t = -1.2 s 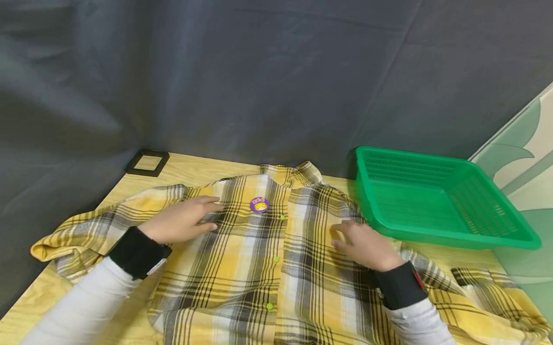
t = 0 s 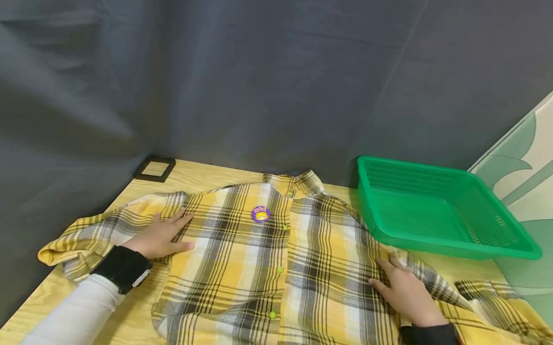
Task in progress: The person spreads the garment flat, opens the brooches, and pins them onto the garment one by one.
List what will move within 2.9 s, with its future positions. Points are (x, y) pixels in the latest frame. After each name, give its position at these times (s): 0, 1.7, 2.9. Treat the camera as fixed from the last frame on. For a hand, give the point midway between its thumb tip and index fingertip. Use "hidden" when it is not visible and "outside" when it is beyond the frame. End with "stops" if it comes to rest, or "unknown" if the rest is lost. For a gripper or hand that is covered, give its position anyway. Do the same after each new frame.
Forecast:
left hand: (202, 231) (203, 327) (261, 223)

